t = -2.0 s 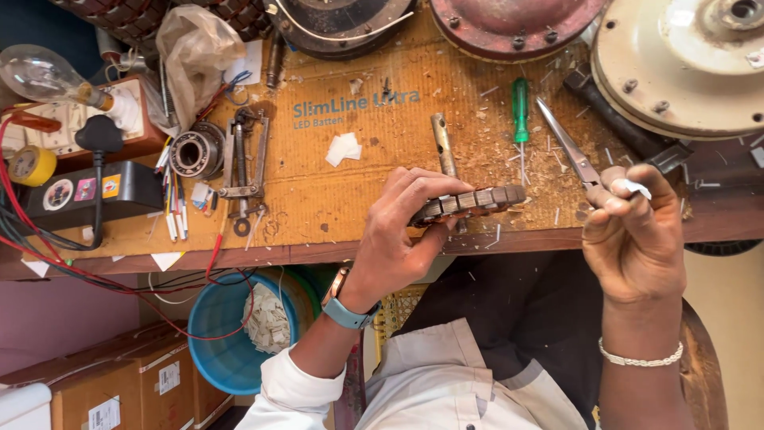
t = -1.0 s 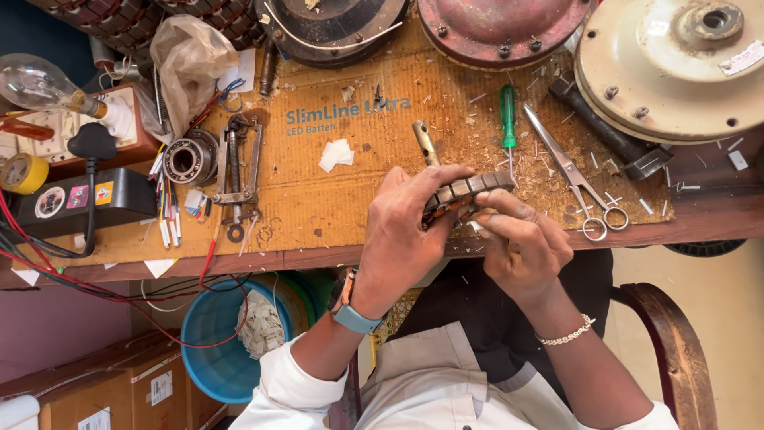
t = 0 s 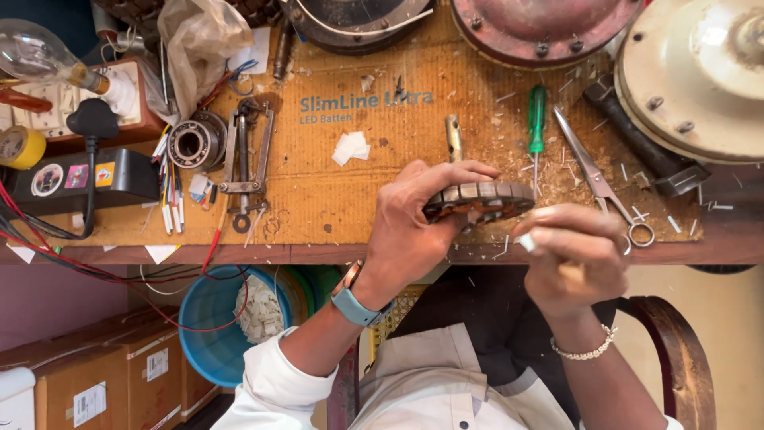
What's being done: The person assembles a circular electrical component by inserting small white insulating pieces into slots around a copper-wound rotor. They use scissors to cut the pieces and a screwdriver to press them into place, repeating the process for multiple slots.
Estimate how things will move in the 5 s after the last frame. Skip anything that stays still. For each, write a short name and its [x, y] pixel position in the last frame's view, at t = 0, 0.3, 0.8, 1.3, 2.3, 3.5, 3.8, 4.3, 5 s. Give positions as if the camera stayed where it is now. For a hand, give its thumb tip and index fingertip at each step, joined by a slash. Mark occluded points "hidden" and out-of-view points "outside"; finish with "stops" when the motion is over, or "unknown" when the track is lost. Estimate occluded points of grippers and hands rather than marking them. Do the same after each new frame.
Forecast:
copper-wound rotor with shaft: [479, 201] [479, 203] [484, 209] [484, 199] [483, 209] [509, 202] [494, 212] [494, 205] [484, 200]
small white insulating piece: [525, 241] [523, 238] [506, 242] [549, 205] [555, 194] [541, 260] [500, 259] [487, 234] [486, 239]
left hand: [471, 215]/[484, 184] [471, 217]/[481, 189] [473, 222]/[487, 191] [477, 207]/[484, 166] [485, 222]/[481, 178] [490, 218]/[504, 181] [487, 221]/[498, 184] [474, 220]/[495, 185] [475, 217]/[478, 174]
right hand: [521, 234]/[535, 232] [518, 229]/[536, 229] [509, 227]/[523, 230] [555, 205]/[566, 200] [554, 203]/[567, 186] [546, 255]/[566, 255] [502, 250]/[521, 257] [489, 231]/[503, 239] [492, 229]/[498, 235]

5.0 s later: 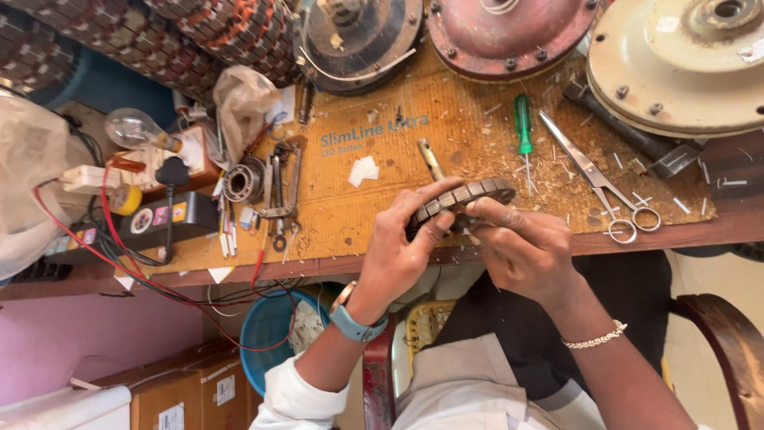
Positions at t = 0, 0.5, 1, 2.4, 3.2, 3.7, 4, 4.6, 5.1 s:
copper-wound rotor with shaft: [462, 202] [472, 200] [485, 208] [472, 210] stops
small white insulating piece: [472, 240] [473, 243] [506, 227] [487, 220] [483, 217] [479, 216] [479, 215] hidden hidden
left hand: [453, 217]/[455, 180] [455, 227]/[462, 189] [471, 227]/[480, 195] [464, 232]/[472, 197] stops
right hand: [479, 231]/[483, 235] [481, 239]/[484, 241] [510, 221]/[524, 220] [505, 221]/[499, 207] [497, 220]/[498, 215] [497, 223]/[488, 214] [495, 224]/[486, 213] [491, 234]/[473, 217] [505, 239]/[476, 217]

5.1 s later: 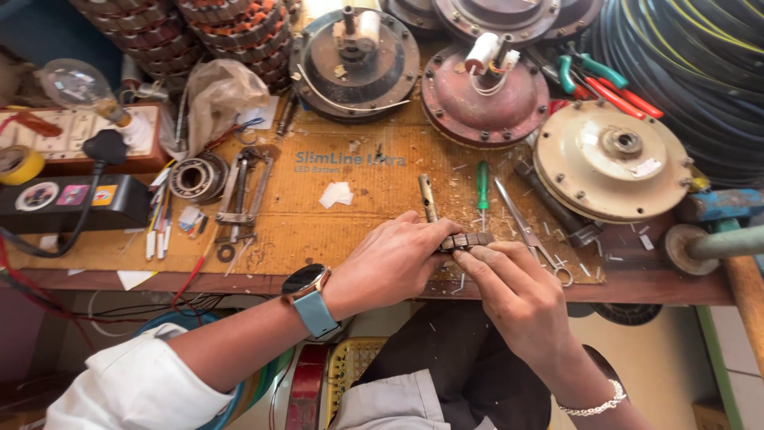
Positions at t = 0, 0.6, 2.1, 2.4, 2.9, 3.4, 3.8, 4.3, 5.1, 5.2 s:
copper-wound rotor with shaft: [454, 242] [449, 261] [444, 276] [442, 273] [440, 274] [437, 275] [447, 247] stops
left hand: [439, 262]/[456, 230] [440, 287]/[466, 244] [448, 299]/[442, 267] [440, 302]/[440, 272] [439, 307]/[438, 276] [437, 301]/[434, 276] [446, 267]/[443, 227] [448, 255]/[451, 223] [439, 253]/[450, 226] [438, 253]/[448, 227]
right hand: [480, 272]/[463, 248] [462, 275]/[477, 236] [453, 295]/[464, 262] [458, 299]/[463, 265] [455, 298]/[460, 270] [449, 293]/[458, 270] [458, 275]/[483, 245] [468, 255]/[469, 251] [460, 244]/[468, 253] [456, 243]/[466, 253]

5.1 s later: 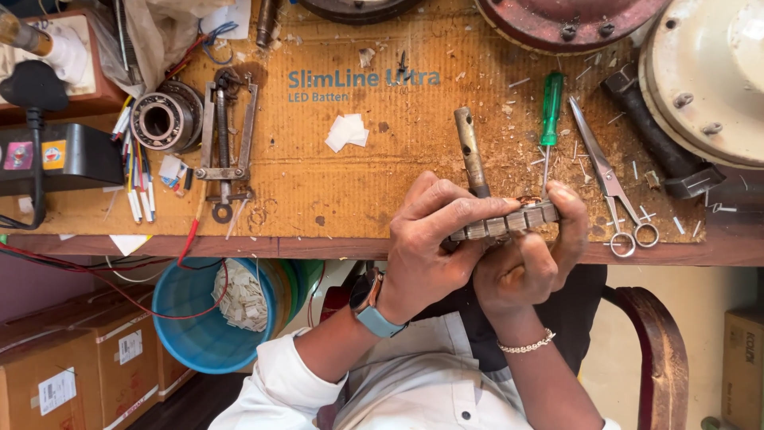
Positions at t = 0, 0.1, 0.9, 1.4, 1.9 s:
copper-wound rotor with shaft: [501, 222] [501, 222] [498, 249] [502, 227] [494, 224]
green-handled screwdriver: [549, 124] [549, 124] [549, 124] [549, 124] [671, 152]
left hand: [484, 232]/[505, 204] [484, 232]/[503, 206] [508, 262]/[505, 244] [500, 247]/[499, 198] [496, 240]/[490, 184]
right hand: [515, 221]/[527, 237] [510, 219]/[524, 238] [514, 249]/[533, 254] [592, 162]/[595, 127] [649, 163]/[683, 109]

